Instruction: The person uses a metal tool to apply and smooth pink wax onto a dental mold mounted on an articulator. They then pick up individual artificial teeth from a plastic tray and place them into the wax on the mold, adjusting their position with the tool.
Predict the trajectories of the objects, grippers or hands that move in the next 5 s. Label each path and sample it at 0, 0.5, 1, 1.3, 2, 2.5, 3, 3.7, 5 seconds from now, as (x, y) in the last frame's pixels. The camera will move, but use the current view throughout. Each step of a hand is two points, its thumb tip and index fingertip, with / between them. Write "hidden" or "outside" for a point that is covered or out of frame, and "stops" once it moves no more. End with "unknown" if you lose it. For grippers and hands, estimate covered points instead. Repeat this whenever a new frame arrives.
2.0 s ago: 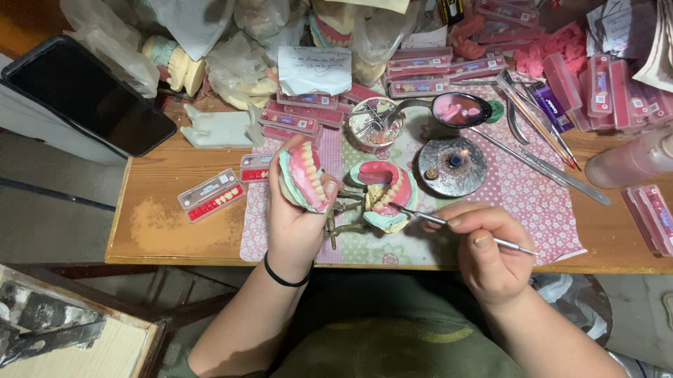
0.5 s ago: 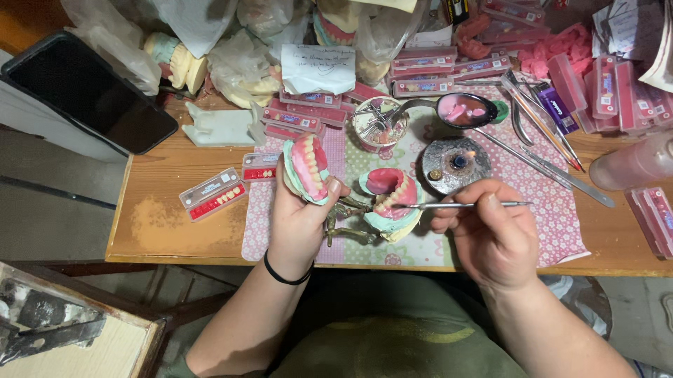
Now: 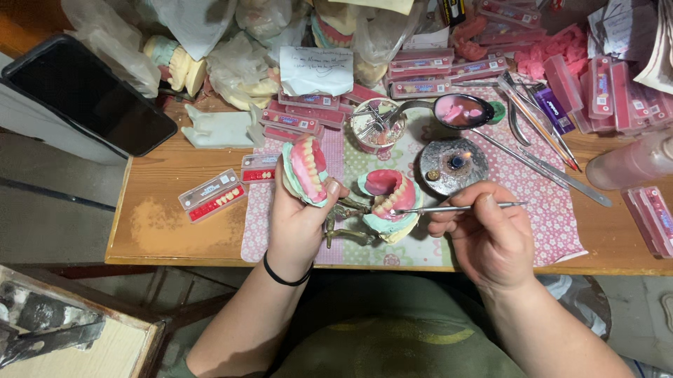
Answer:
metal wax carving tool: (460, 208) (468, 201) (462, 209) (456, 211) (476, 198) (486, 189) (525, 168) (530, 167) (465, 204)
left hand: (335, 185)/(301, 145) (335, 186)/(300, 142) (337, 186)/(301, 143) (337, 185)/(304, 141) (335, 185)/(301, 143) (336, 185)/(302, 142) (341, 185)/(314, 143) (343, 186)/(316, 143) (341, 185)/(306, 138)
right hand: (486, 201)/(459, 202) (495, 192)/(467, 196) (486, 200)/(459, 203) (479, 200)/(453, 204) (497, 187)/(473, 191) (513, 183)/(488, 182) (552, 157)/(519, 160) (564, 156)/(526, 158) (499, 197)/(469, 198)

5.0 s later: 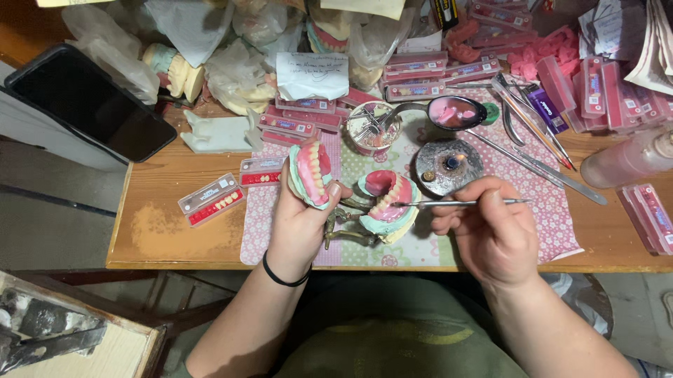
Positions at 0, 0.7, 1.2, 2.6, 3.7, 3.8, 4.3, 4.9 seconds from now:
metal wax carving tool: (461, 204) (469, 199) (460, 204) (539, 157) (530, 158) (525, 162) (466, 192) (478, 195)
left hand: (338, 187)/(302, 141) (337, 187)/(304, 139) (338, 188)/(304, 141) (342, 188)/(313, 143) (342, 189)/(317, 145) stops
right hand: (493, 196)/(464, 197) (501, 187)/(472, 191) (494, 191)/(467, 197) (562, 140)/(540, 146) (559, 143)/(534, 149) (554, 148)/(525, 154) (495, 175)/(474, 184) (505, 180)/(485, 187)

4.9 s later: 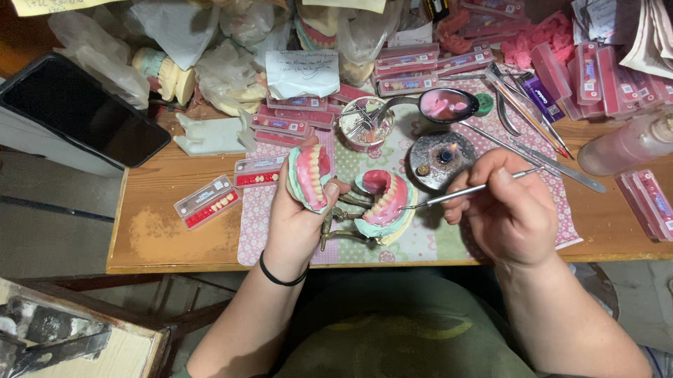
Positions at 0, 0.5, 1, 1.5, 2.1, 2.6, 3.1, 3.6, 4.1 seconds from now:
metal wax carving tool: (470, 189) (487, 194) (475, 184) (530, 135) (524, 136) (470, 189) (457, 198) (471, 194) (485, 193)
right hand: (496, 173)/(477, 181) (511, 185)/(493, 187) (503, 166)/(483, 177) (563, 118)/(529, 124) (563, 120)/(527, 129) (508, 171)/(479, 180) (492, 178)/(464, 189) (505, 175)/(480, 182) (514, 180)/(492, 176)

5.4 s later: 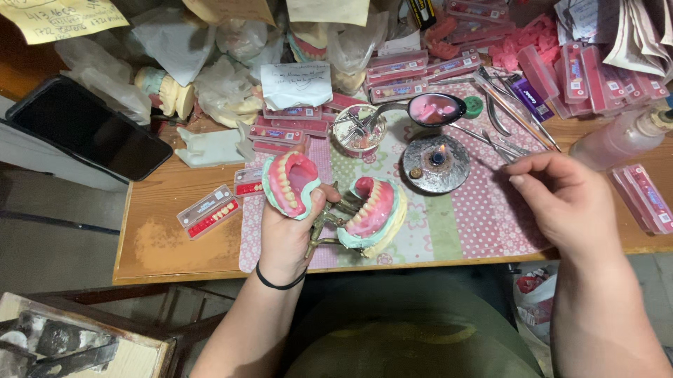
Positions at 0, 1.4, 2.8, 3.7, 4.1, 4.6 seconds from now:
articulator with pink wax denture molds: (333, 207) (290, 172) (354, 204) (365, 214) (364, 219) (364, 220)
metal wax carving tool: (510, 165) (509, 181) stops
left hand: (322, 190)/(298, 148) (276, 154)/(262, 144) (346, 184)/(328, 137) (359, 185)/(371, 172) (364, 183)/(374, 180) (365, 181)/(376, 179)
right hand: (515, 175)/(514, 168) (331, 279)/(346, 206) (400, 262)/(420, 202) (370, 277)/(396, 168) (365, 276)/(391, 182) (362, 275)/(389, 184)

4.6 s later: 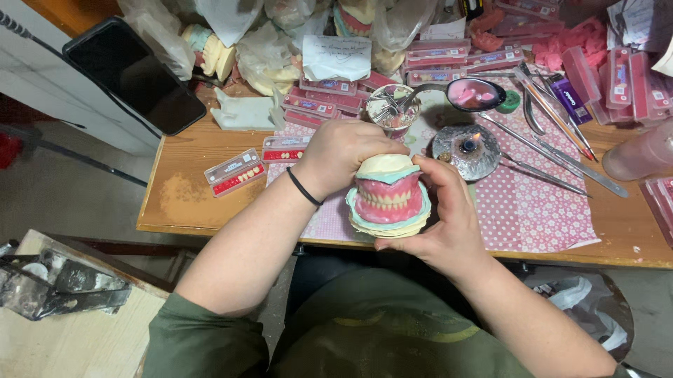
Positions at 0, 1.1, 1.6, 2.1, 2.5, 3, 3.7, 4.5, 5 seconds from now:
articulator with pink wax denture molds: (388, 194) (387, 193) (387, 193) (388, 193) (387, 193) (387, 193) (386, 190) (375, 175) (374, 169)
left hand: (394, 156)/(405, 156) (392, 158)/(405, 158) (392, 159)/(405, 157) (392, 159)/(405, 157) (392, 160)/(405, 157) (392, 158)/(407, 155) (390, 159)/(404, 152) (380, 172)/(375, 144) (372, 156)/(373, 147)
right hand: (380, 247)/(418, 161) (379, 247)/(421, 161) (379, 247)/(419, 162) (379, 247)/(421, 161) (380, 246)/(419, 160) (380, 247)/(420, 161) (380, 244)/(421, 153) (375, 230)/(418, 143) (385, 222)/(422, 143)

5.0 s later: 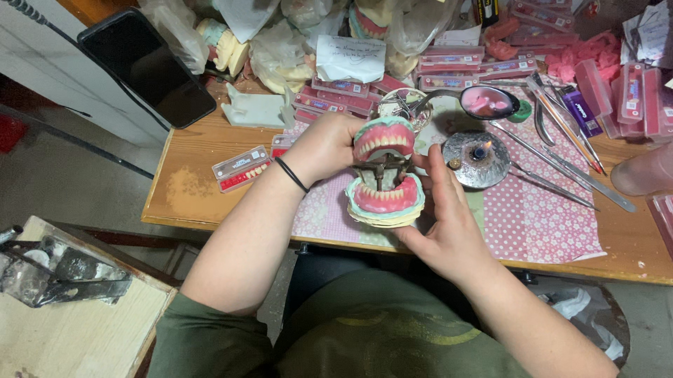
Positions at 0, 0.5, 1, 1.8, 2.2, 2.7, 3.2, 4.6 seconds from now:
metal wax carving tool: (550, 186) (550, 186) (550, 186) (550, 186) (550, 186) (539, 206) (539, 189) (480, 221)
left hand: (383, 158)/(385, 150) (336, 154)/(338, 128) (265, 164)/(266, 163) (315, 199)/(300, 155) (336, 219)/(332, 171) (397, 232)/(384, 174) (403, 238)/(400, 180) (409, 235)/(407, 181)
right hand: (394, 226)/(436, 149) (416, 234)/(464, 152) (580, 204)/(551, 189) (561, 185)/(563, 182) (555, 195)/(547, 195) (522, 192)/(542, 179) (536, 178)/(518, 167) (467, 221)/(451, 211)

